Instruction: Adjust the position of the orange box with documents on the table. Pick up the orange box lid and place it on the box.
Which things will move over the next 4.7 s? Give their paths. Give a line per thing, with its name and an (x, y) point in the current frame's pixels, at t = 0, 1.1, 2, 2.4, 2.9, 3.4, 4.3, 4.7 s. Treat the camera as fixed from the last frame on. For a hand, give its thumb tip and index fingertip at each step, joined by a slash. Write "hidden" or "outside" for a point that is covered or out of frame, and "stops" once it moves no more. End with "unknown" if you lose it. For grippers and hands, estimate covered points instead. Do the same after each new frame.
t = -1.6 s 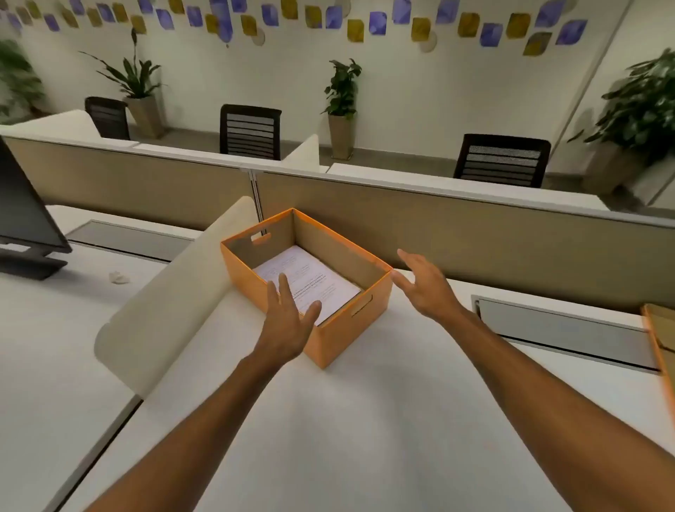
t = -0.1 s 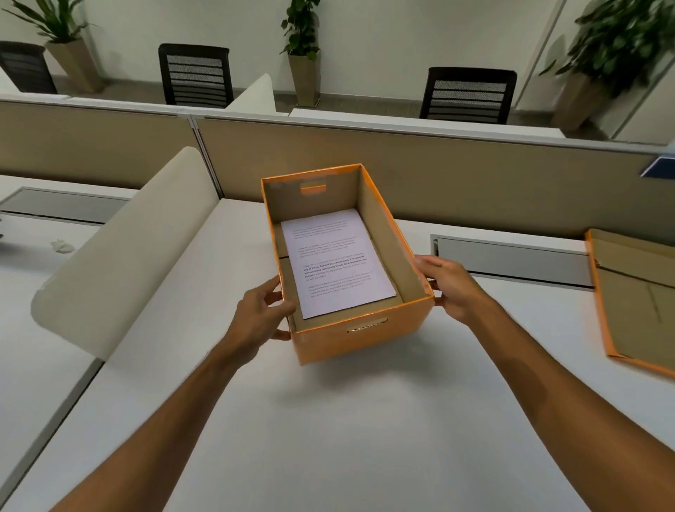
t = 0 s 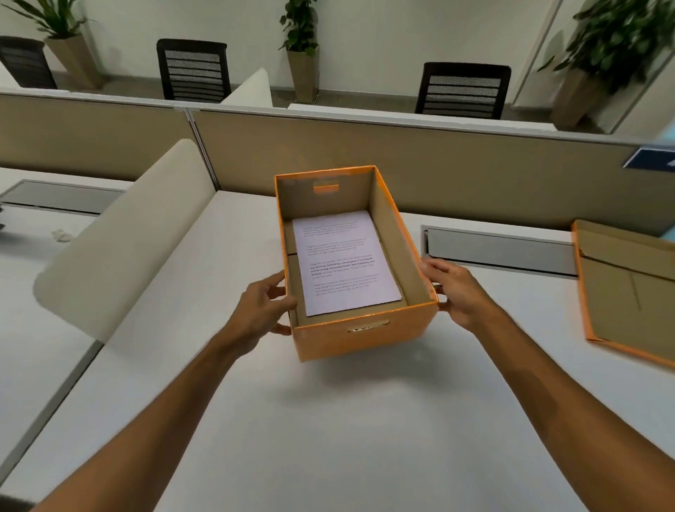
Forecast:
orange cardboard box with documents: (350, 264) (439, 383) (419, 371) stops
orange box lid: (631, 290) (631, 290) (631, 290) (631, 290) (631, 290) (631, 290) (624, 295) (611, 291)
left hand: (301, 297)/(297, 268) (381, 450)/(379, 401) (398, 470)/(366, 389) (480, 460)/(452, 378) (658, 404)/(625, 339) (658, 349)/(610, 315) (619, 318)/(609, 320) (633, 331)/(622, 314)
right hand: (422, 262)/(413, 263) (566, 466)/(550, 445) (582, 493)/(568, 482) (637, 495)/(629, 481) outside outside outside outside

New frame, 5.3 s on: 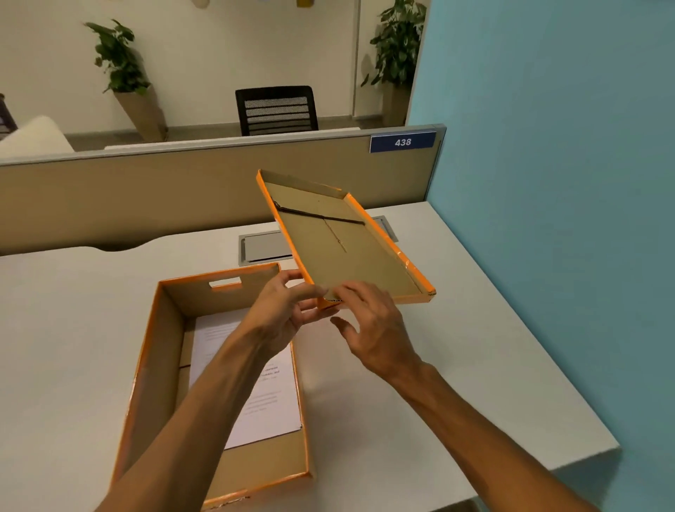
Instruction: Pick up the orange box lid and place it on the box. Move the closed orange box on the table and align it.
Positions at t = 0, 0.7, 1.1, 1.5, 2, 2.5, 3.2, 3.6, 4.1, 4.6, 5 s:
orange box lid: (340, 241) (277, 235) (260, 239) (234, 252) (229, 308) (224, 353) (229, 367) (229, 365) (237, 366) (242, 375) (244, 381)
left hand: (327, 293)/(316, 272) (261, 304)/(272, 299) (241, 354)/(236, 337) (189, 375)/(173, 353) (137, 412)/(129, 394) (121, 442)/(124, 430) (117, 453)/(125, 440) (124, 453)/(124, 432) (139, 374)/(137, 359) (152, 300)/(155, 301) (152, 293)/(162, 298)
right hand: (331, 322)/(336, 291) (314, 292)/(329, 274) (332, 293)/(350, 260) (349, 306)/(350, 289) (316, 373)/(323, 353) (299, 403)/(302, 386) (296, 406)/(295, 391) (298, 406)/(302, 387) (284, 339)/(289, 323) (273, 274)/(278, 274) (273, 267)/(277, 280)

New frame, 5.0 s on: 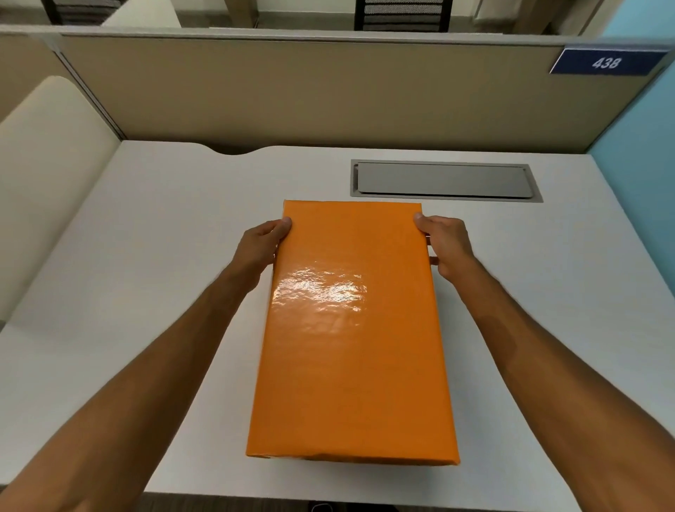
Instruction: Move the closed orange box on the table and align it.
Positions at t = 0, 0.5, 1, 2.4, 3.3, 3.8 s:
orange cardboard box with documents: (348, 462) (348, 462) (348, 462) (303, 427) (120, 298) (90, 258)
orange box lid: (353, 322) (352, 321) (354, 324) (285, 297) (119, 197) (100, 169)
left hand: (288, 217)/(291, 222) (290, 219)/(285, 221) (284, 287)/(274, 263) (224, 331)/(202, 293) (61, 215)/(54, 191) (41, 183)/(42, 162)
right hand: (418, 213)/(415, 227) (416, 214)/(412, 228) (423, 277)/(430, 262) (347, 307)/(367, 267) (160, 207)/(201, 187) (130, 183)/(176, 167)

